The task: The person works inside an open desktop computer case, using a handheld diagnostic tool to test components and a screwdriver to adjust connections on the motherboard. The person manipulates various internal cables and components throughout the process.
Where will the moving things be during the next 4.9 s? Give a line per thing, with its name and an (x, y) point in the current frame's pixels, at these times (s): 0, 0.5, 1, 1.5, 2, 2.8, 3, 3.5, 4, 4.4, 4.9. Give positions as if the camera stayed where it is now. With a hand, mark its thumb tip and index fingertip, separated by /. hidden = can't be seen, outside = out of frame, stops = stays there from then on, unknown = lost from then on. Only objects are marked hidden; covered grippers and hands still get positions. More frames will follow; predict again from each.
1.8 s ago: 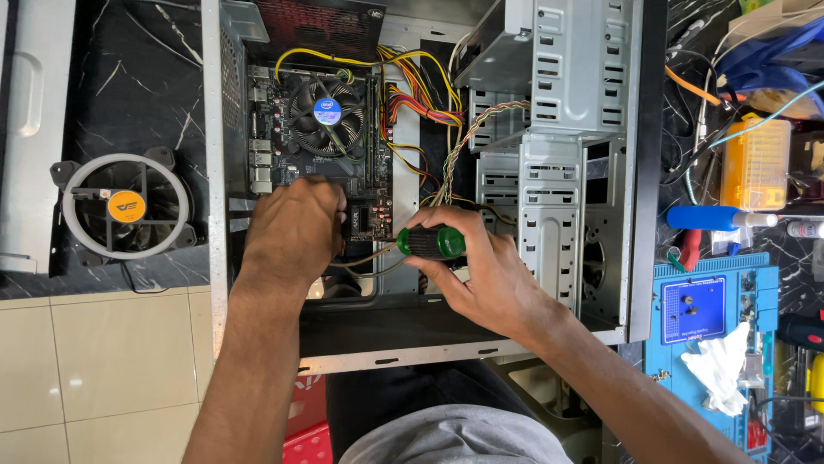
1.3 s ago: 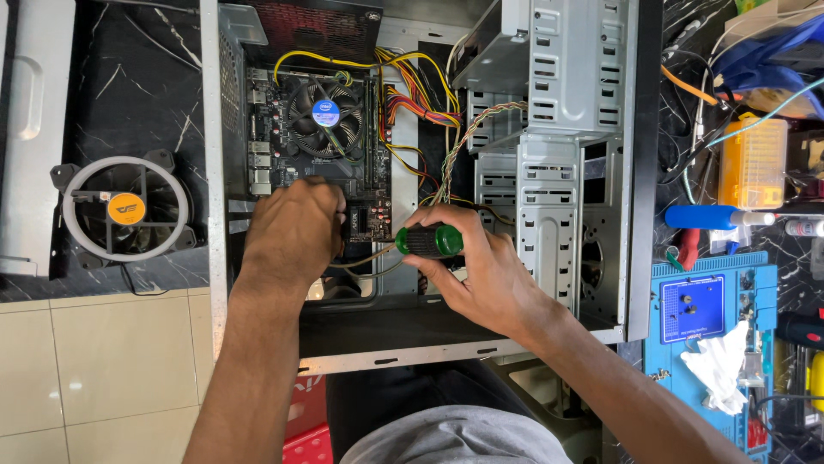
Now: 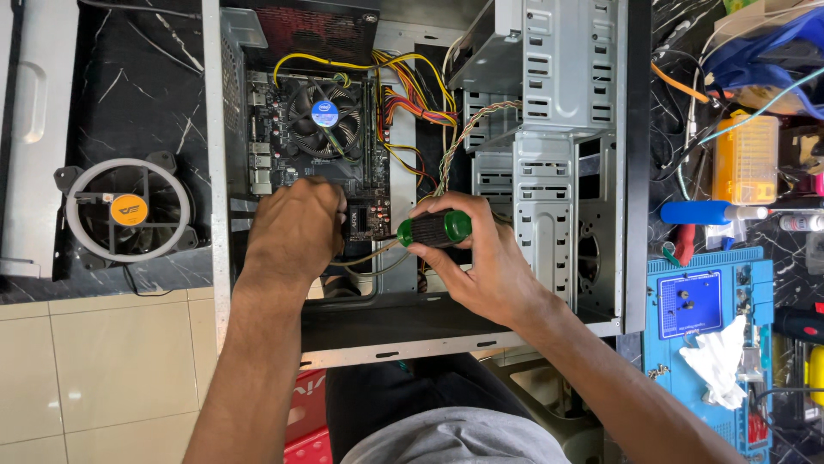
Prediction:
green and black screwdriver: (425, 229) (420, 229) (417, 233) (416, 232) (419, 231) (443, 220) (535, 221) (687, 208) (602, 205) (599, 188) (594, 165)
left hand: (327, 221)/(333, 223) (328, 225)/(336, 225) (330, 221)/(334, 227) (331, 215)/(332, 224) (330, 220)/(332, 225) (329, 221)/(337, 225) (375, 206)/(369, 196) (730, 210)/(706, 185) (653, 184)/(659, 158) (100, 36)/(166, 71) (165, 10)/(232, 37)
right hand: (415, 245)/(433, 209) (412, 245)/(429, 209) (407, 248)/(421, 210) (407, 249)/(419, 213) (410, 247)/(423, 209) (427, 237)/(453, 195) (514, 233)/(546, 187) (659, 215)/(669, 233) (566, 209)/(583, 201) (664, 130)/(662, 124) (464, 102)/(483, 75)

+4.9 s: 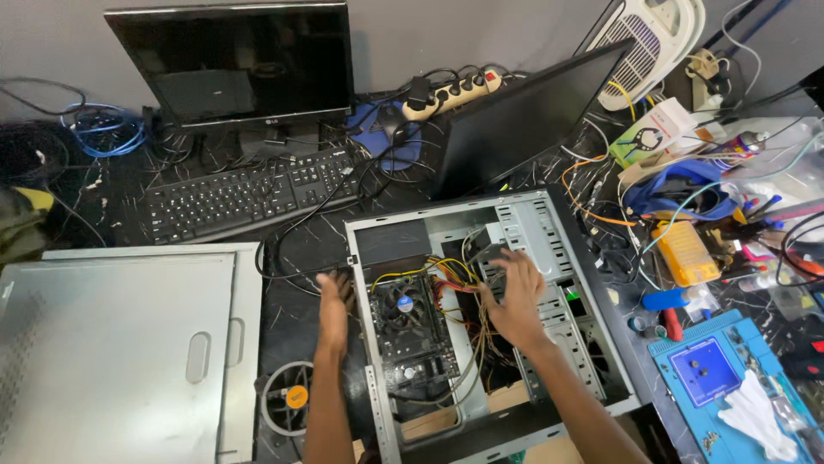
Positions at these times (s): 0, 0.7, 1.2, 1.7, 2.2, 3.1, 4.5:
green and black screwdriver: (573, 295) (573, 295) (573, 295) (573, 295) (573, 295) (573, 295) (588, 302)
black power cord: (279, 245) (284, 241) (283, 240) (281, 237) (281, 237) (286, 238) (329, 264)
left hand: (314, 274)/(335, 271) (337, 256)/(339, 274) (333, 255)/(335, 272) (331, 254)/(333, 271) (331, 252)/(332, 271) (333, 259)/(320, 275) (567, 305)/(562, 287)
right hand: (483, 283)/(489, 267) (504, 280)/(499, 257) (505, 279)/(501, 262) (502, 278)/(500, 264) (499, 279)/(501, 265) (500, 279)/(501, 266) (601, 315)/(606, 301)

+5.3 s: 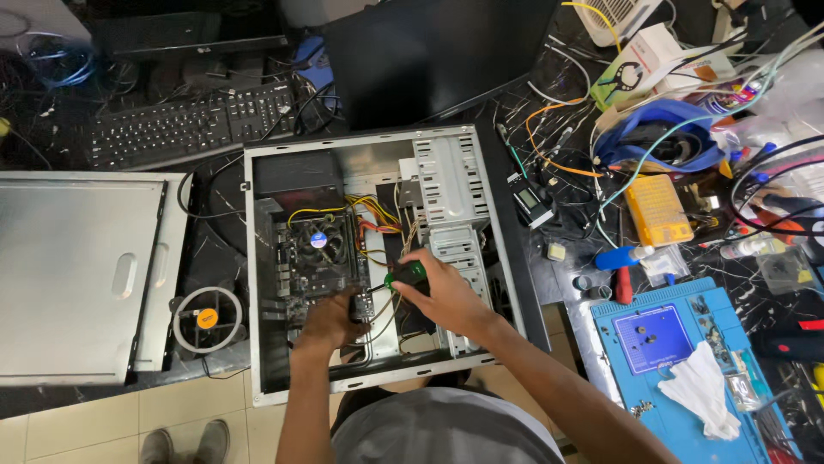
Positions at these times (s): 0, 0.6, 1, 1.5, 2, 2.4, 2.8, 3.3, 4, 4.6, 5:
green and black screwdriver: (403, 275) (399, 276) (396, 278) (380, 281) (357, 275) (354, 268) hidden hidden hidden hidden (368, 264)
left hand: (367, 331)/(360, 296) (365, 332)/(357, 309) (367, 332)/(363, 309) (362, 335)/(362, 312) (355, 326)/(351, 297) (365, 294)/(351, 245) (359, 288)/(359, 274) (366, 284)/(370, 285) (377, 274)/(368, 253) (378, 270)/(371, 272) (387, 279)/(386, 267)
right hand: (399, 289)/(403, 267) (393, 286)/(398, 265) (393, 287)/(397, 266) (372, 291)/(370, 273) (350, 280)/(347, 259) (345, 267)/(357, 253) (341, 278)/(357, 252) (335, 275)/(359, 259) (351, 262)/(353, 245) (352, 262)/(367, 241) (362, 268)/(366, 247)

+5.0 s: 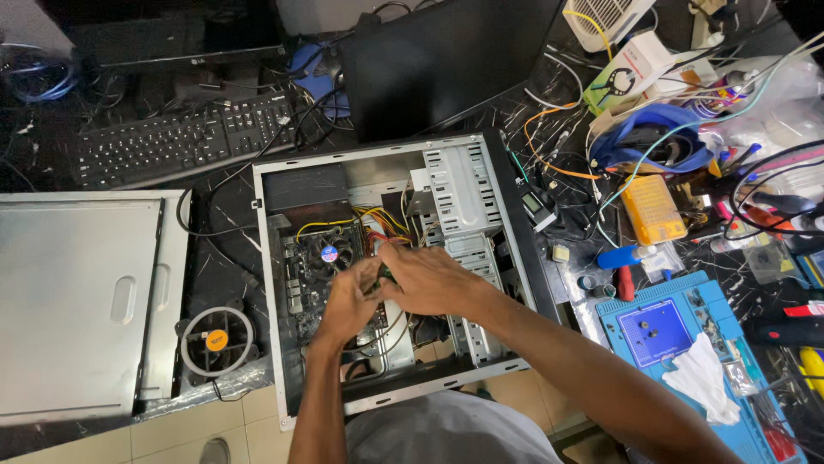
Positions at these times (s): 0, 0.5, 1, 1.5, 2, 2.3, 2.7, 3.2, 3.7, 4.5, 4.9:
green and black screwdriver: (384, 275) (378, 285) (376, 281) (382, 285) (384, 285) (388, 280) (390, 285) (395, 281) (417, 276) (429, 271) (440, 263)
left hand: (407, 290)/(406, 278) (394, 286)/(407, 280) (374, 311)/(367, 302) (367, 306)/(364, 300) (371, 304)/(369, 294) (373, 303)/(371, 301) (379, 302)/(375, 298) (385, 287)/(382, 290) (369, 302)/(366, 307) (372, 308)/(369, 312) (372, 292)/(377, 292)
right hand: (383, 280)/(384, 259) (384, 279)/(377, 254) (378, 291)/(377, 267) (364, 278)/(372, 266) (382, 299)/(367, 274) (383, 294)/(370, 271) (376, 297)/(364, 267) (388, 281)/(386, 264) (406, 273)/(405, 262) (423, 269)/(419, 255) (436, 253)/(436, 242)

